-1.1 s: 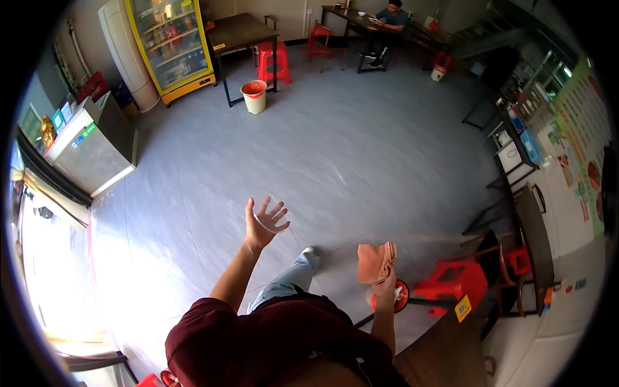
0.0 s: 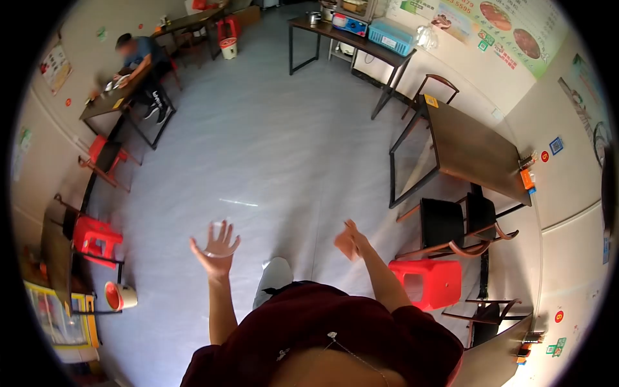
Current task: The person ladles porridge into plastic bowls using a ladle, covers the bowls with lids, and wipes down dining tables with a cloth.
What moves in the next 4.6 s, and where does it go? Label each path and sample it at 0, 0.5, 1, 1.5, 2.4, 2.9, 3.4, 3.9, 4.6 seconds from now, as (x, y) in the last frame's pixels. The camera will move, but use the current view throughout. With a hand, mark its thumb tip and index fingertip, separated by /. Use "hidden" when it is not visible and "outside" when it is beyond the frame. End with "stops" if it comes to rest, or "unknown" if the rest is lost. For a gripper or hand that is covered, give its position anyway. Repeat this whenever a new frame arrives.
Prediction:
orange cleaning cloth: (347, 244) (354, 178) (348, 114) (304, 57) outside outside outside outside outside
clear round plastic lid: (220, 240) (251, 80) (276, 41) (245, 23) (243, 7) outside outside outside outside
left hand: (191, 239)/(214, 222) (235, 71)/(251, 73) (264, 33)/(275, 39) (237, 18)/(243, 22) (237, 5)/(242, 8) unknown
right hand: (349, 232)/(345, 232) (359, 158)/(354, 164) (349, 100)/(345, 105) (305, 49)/(304, 53) outside (279, 15)/(279, 19) outside outside outside

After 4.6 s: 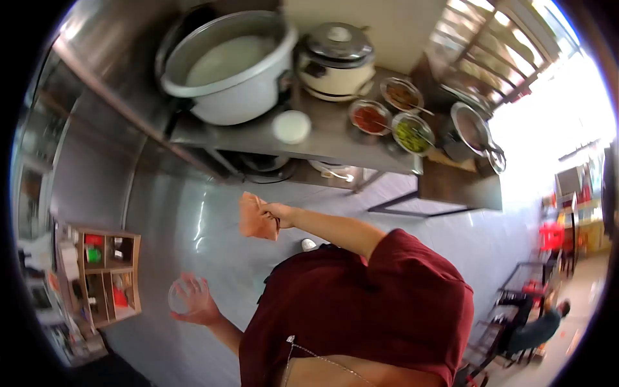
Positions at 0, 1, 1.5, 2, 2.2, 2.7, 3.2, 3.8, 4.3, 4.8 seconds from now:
orange cleaning cloth: (257, 217) (183, 125) stops
clear round plastic lid: (185, 296) (117, 202) (136, 178) (265, 132) (286, 119) (293, 122) (295, 124) stops
left hand: (167, 304)/(171, 275) (104, 206)/(119, 190) (121, 181)/(142, 166) (280, 148)/(267, 112) (295, 137)/(287, 102) (302, 138)/(299, 104) (304, 137)/(300, 105) (274, 125)/(271, 132) stops
right hand: (257, 210)/(257, 211) (170, 136)/(176, 121) (195, 170)/(194, 154) (320, 184)/(320, 182) (318, 161)/(319, 160) (312, 127)/(310, 130) (303, 129)/(302, 136) (306, 127)/(305, 133) (302, 132)/(302, 141) (303, 132)/(303, 140)

